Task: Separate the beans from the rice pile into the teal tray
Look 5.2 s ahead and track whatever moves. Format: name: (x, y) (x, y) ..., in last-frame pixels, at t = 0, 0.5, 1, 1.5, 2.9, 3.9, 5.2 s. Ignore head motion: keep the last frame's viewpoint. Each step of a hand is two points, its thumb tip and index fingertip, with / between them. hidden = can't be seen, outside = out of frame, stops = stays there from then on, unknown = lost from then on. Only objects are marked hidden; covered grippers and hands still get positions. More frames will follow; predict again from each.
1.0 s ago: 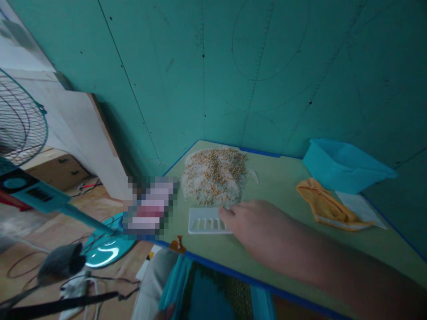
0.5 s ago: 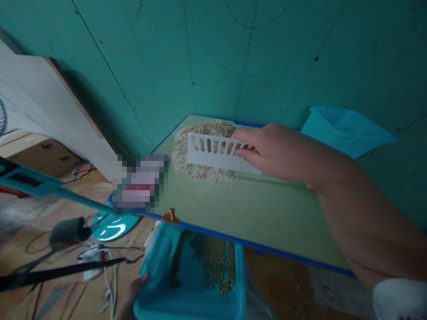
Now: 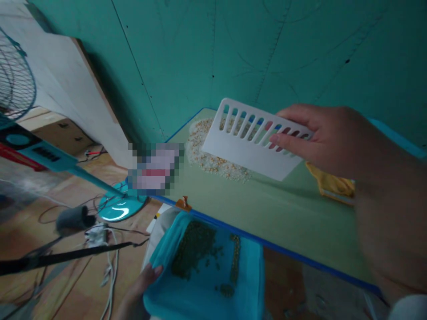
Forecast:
white slotted plastic scraper: (254, 142) (252, 150) (249, 150) (243, 158) (241, 164) (236, 174) (267, 180)
teal tray containing beans: (207, 268) (218, 270) (217, 269) (216, 268) (216, 269) (216, 269) (220, 269)
left hand: (161, 260)/(171, 255) (174, 262)/(181, 246) (172, 260)/(183, 248) (170, 260)/(183, 247) (175, 260)/(175, 248) (181, 259)/(180, 250) (180, 258)/(188, 244)
right hand: (273, 139)/(266, 128) (266, 149)/(260, 137) (266, 150)/(257, 138) (261, 156)/(249, 146) (257, 162)/(246, 152) (253, 170)/(239, 160) (276, 167)/(274, 166)

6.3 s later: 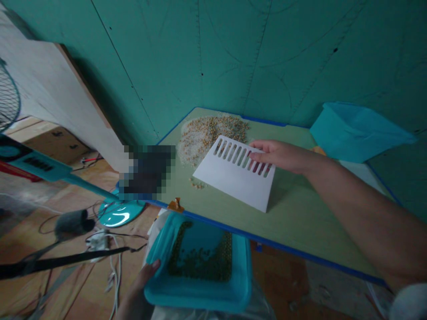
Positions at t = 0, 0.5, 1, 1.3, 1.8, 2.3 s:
white slotted plastic scraper: (237, 173) (232, 181) (229, 188) (233, 190) (246, 200) (236, 186)
right hand: (247, 158)/(245, 158) (242, 165)/(239, 165) (237, 170)/(236, 171) (240, 171)/(239, 172) (257, 184)/(252, 183) (246, 171)/(243, 171)

